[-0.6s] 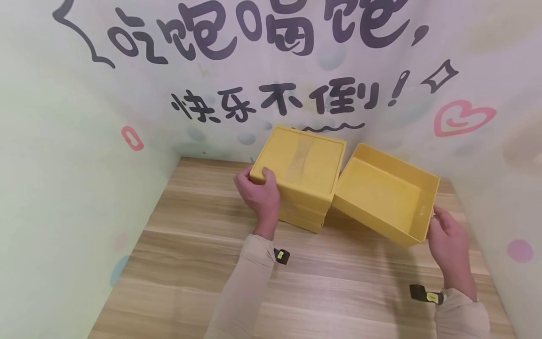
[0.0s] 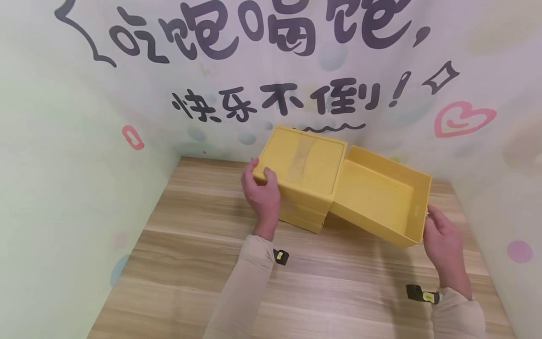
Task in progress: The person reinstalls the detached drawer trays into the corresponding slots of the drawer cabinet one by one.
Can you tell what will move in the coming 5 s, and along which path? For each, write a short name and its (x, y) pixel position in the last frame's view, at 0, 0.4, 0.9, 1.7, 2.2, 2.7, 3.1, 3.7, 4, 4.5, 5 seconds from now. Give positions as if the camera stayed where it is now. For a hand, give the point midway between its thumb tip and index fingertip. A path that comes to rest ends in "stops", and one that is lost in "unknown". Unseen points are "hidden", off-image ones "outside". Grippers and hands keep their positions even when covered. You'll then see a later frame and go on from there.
yellow drawer tray: (380, 195) (375, 195) (371, 193) (368, 190) (364, 188) (360, 187) (359, 186) (356, 185) (354, 184) stops
right hand: (423, 208) (416, 206) (410, 203) (409, 196) (401, 192) (390, 190) (383, 187) (378, 184) (372, 182) (367, 180) (365, 179)

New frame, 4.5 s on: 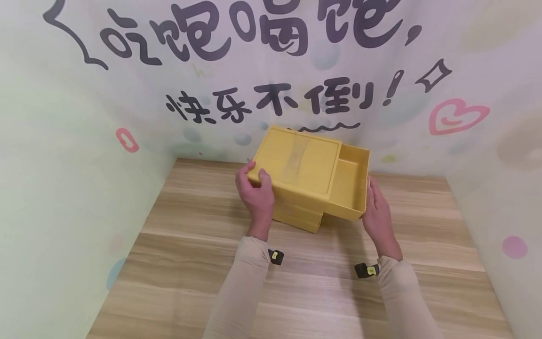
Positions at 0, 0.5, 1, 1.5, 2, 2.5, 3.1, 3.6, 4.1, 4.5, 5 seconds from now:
yellow drawer tray: (348, 182) (347, 182) (345, 181) (343, 180) (342, 179) (339, 180) (337, 178) stops
right hand: (362, 179) (361, 178) (356, 177) (351, 176) (347, 176) (344, 174) (339, 173) stops

